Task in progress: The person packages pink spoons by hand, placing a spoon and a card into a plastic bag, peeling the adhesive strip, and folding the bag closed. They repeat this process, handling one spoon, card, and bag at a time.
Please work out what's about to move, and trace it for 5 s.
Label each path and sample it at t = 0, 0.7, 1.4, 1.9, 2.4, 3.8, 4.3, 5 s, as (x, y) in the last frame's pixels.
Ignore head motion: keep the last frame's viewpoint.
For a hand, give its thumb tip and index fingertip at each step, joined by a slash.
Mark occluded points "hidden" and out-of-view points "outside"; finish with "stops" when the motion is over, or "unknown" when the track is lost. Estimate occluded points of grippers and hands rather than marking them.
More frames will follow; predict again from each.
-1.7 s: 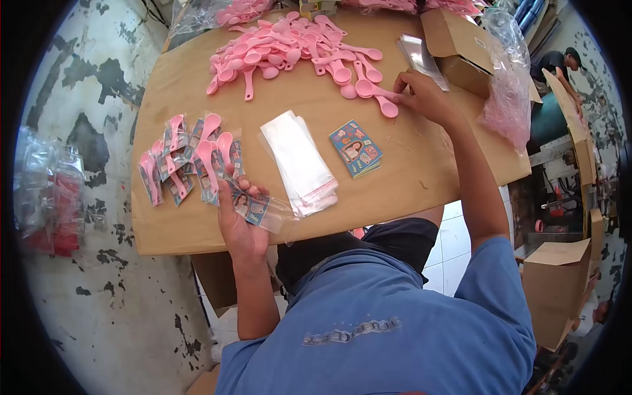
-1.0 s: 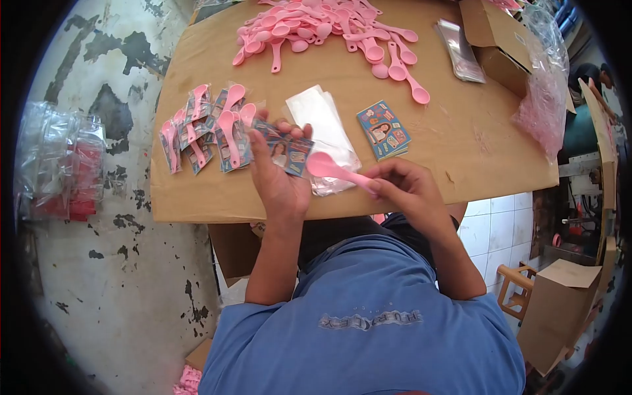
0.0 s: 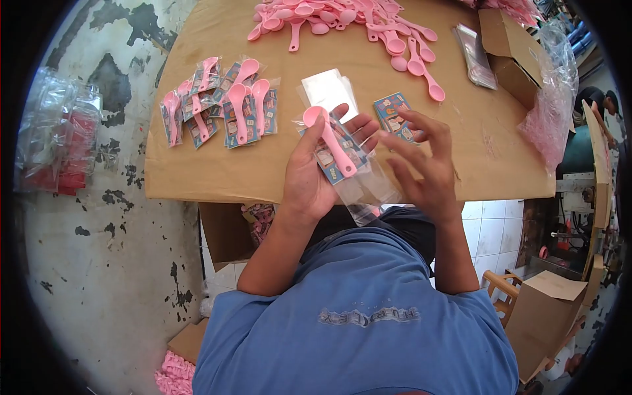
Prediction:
pink plastic spoon: (330, 140) hidden hidden hidden hidden hidden (248, 81) (248, 81)
blue printed card: (336, 151) (369, 172) (372, 175) (382, 183) (369, 169) (373, 160) (252, 87) (252, 87)
clear plastic bag: (346, 168) (369, 166) (375, 167) (382, 176) (369, 166) (373, 160) (251, 85) (251, 85)
clear plastic bag: hidden hidden hidden hidden hidden (335, 109) (336, 124) (334, 139)
left hand: (315, 116)/(346, 106) (374, 154)/(374, 130) (384, 166)/(377, 116) (391, 170)/(383, 127) (366, 146)/(373, 135) (361, 171)/(363, 141) (230, 133)/(226, 101) (342, 135)/(348, 127)
right hand: (395, 158)/(384, 141) (386, 162)/(392, 127) (396, 127)/(398, 111) (449, 109)/(455, 102) (413, 144)/(404, 131) (391, 174)/(401, 138) (357, 158)/(360, 146) (403, 129)/(418, 120)

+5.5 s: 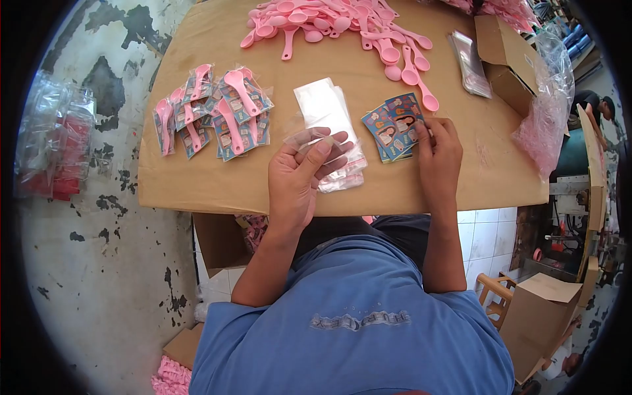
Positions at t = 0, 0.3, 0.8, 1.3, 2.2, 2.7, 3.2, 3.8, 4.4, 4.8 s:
pink plastic spoon: (426, 93) (426, 93) (426, 93) (426, 93) (426, 93) (426, 93) (428, 83) (452, 103) (456, 116) (366, 159)
blue printed card: (406, 118) (384, 160) (373, 169) (349, 153) (341, 168) (280, 165) (277, 170) (286, 171) (280, 156) (294, 125)
clear plastic bag: (321, 150) (318, 148) (344, 161) (353, 162) (350, 177) (285, 169) (286, 176) (292, 177) (288, 163) (302, 130)
left hand: (323, 143)/(325, 130) (320, 135)/(323, 123) (355, 152)/(354, 137) (364, 170)/(363, 152) (347, 154)/(340, 108) (263, 142)/(274, 119) (261, 147)/(273, 130) (267, 147)/(278, 130) (251, 131)/(266, 115) (247, 106)/(267, 76)
right hand: (417, 128)/(422, 124) (402, 158)/(397, 156) (390, 170)/(384, 164) (381, 164)/(382, 154) (361, 181)/(373, 175) (399, 140)/(396, 131) (428, 89)/(432, 69) (467, 98)/(475, 87) (485, 136)/(487, 136) (409, 171)/(413, 167)

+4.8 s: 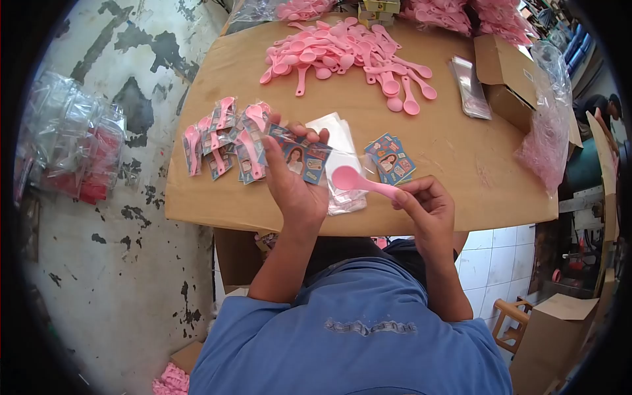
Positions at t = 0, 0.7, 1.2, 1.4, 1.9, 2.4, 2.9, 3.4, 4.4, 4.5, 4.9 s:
pink plastic spoon: (363, 184) (329, 165) (360, 184) (384, 195) hidden hidden hidden hidden hidden hidden hidden
blue printed card: (299, 155) (337, 178) (368, 198) (369, 201) (371, 208) (372, 217) (377, 220) (373, 220) (381, 224) stops
clear plastic bag: (306, 159) (344, 190) (373, 212) (393, 201) (374, 197) (376, 206) (379, 212) (376, 209) (385, 212) stops
left hand: (260, 140)/(278, 115) (327, 153)/(341, 136) (355, 162)/(384, 155) (353, 166)/(372, 148) (378, 190)/(372, 154) (382, 208)/(378, 164) (382, 207)/(374, 164) (380, 213)/(376, 168) (386, 213)/(380, 171) stops
right hand: (401, 193)/(405, 190) (362, 212)/(373, 185) (383, 203)/(364, 196) (395, 207)/(394, 186) (400, 185)/(414, 158) (388, 174)/(391, 163) (420, 170)/(421, 156) (390, 174)/(390, 166) (397, 180)/(401, 170) (398, 180)/(402, 172) (453, 153)/(452, 147)

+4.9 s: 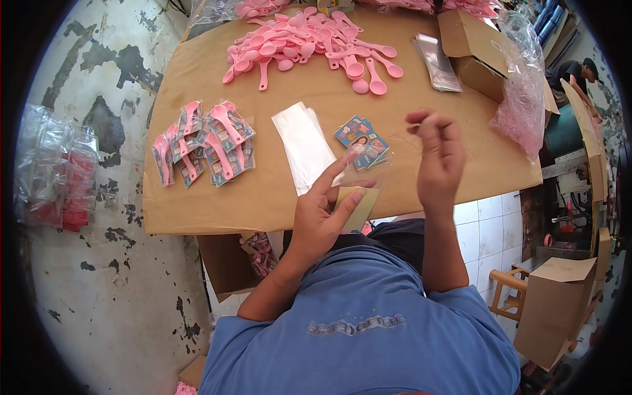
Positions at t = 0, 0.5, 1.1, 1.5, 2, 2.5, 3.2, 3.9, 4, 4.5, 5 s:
pink plastic spoon: hidden hidden hidden hidden hidden hidden hidden (240, 129) (216, 130) (207, 137) (207, 137)
blue printed card: (357, 207) (339, 202) (334, 203) (337, 204) (341, 193) (352, 188) (353, 199) (231, 144) (217, 138) (212, 143) (212, 143)
clear plastic bag: (360, 197) (340, 197) (335, 197) (338, 197) (341, 190) (352, 188) (353, 199) (244, 130) (217, 134) (210, 140) (210, 140)
clear plastic bag: hidden hidden hidden hidden hidden hidden (303, 148) (303, 148) (303, 148) (308, 175) (298, 171)
left hand: (360, 193)/(350, 155) (343, 187)/(337, 161) (339, 185)/(334, 162) (342, 188)/(338, 163) (341, 175)/(342, 156) (332, 173)/(335, 158) (325, 195)/(327, 188) (241, 162)/(236, 143) (219, 155)/(211, 134) (275, 175)/(292, 175) (287, 171)/(297, 160)
right hand: (424, 125)/(423, 119) (470, 109)/(475, 94) (425, 133)/(426, 115) (486, 92)/(481, 84) (423, 136)/(416, 122) (366, 164)/(362, 158) (371, 182)/(367, 180) (334, 179)/(332, 162) (325, 179)/(326, 165) (326, 164)/(327, 158) (364, 146)/(378, 129)

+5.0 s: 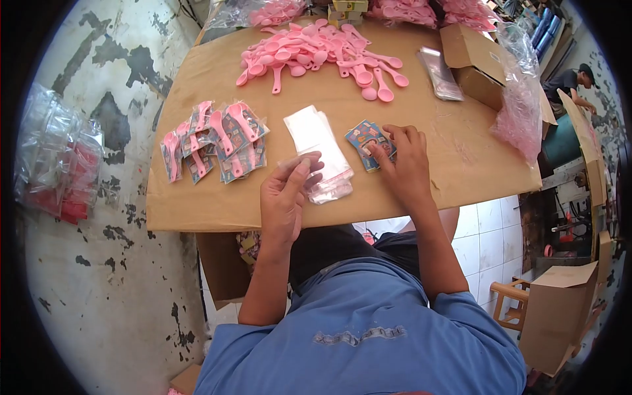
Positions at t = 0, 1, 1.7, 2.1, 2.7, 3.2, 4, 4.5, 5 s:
clear plastic bag: (311, 168) (306, 168) (317, 170) (329, 176) (344, 186) (336, 189) (293, 192) stops
blue printed card: (372, 141) (395, 130) (350, 180) (340, 171) (336, 184) (324, 180) (285, 183) stops
bunch of pink spoons: (375, 72) (375, 72) (375, 72) (375, 72) (375, 72) (375, 72) (368, 77) (372, 100) (379, 101)
left hand: (302, 164)/(311, 155) (309, 165)/(311, 153) (326, 161)/(327, 148) (335, 165)/(336, 154) (331, 174)/(309, 132) (326, 175)/(319, 135) (269, 169)/(278, 150) stops
right hand: (374, 146)/(387, 131) (396, 141)/(395, 135) (359, 189)/(356, 187) (366, 179)/(367, 173) (354, 191)/(354, 188) (340, 190)/(351, 188) (356, 72)/(363, 55) (363, 105)/(357, 83) (394, 84)/(388, 84)

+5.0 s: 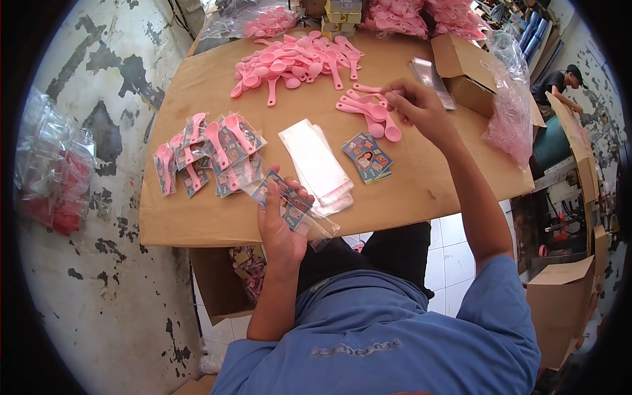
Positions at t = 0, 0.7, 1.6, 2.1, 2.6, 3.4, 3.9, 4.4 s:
clear plastic bag: (292, 207) (297, 181) (329, 198) (336, 203) (345, 215) (350, 211) (357, 218) (359, 223)
blue printed card: (282, 200) (291, 179) (323, 188) (330, 191) (337, 202) (350, 220) (356, 228) (356, 230)
pink plastic spoon: (387, 100) (335, 194) (318, 179) (325, 183) (331, 192) hidden hidden hidden
left hand: (268, 185)/(277, 166) (264, 170)/(277, 144) (322, 173)/(335, 156) (328, 173)/(344, 159) (327, 176)/(357, 167) (352, 203)/(340, 169) (358, 216)/(346, 174) (359, 215)/(345, 177)
right hand: (390, 95)/(384, 95) (372, 204)/(363, 193) (341, 216)/(359, 188) (351, 230)/(351, 206) (367, 203)/(345, 197) (377, 190)/(388, 163) (364, 181)/(366, 169) (421, 152)/(420, 143)

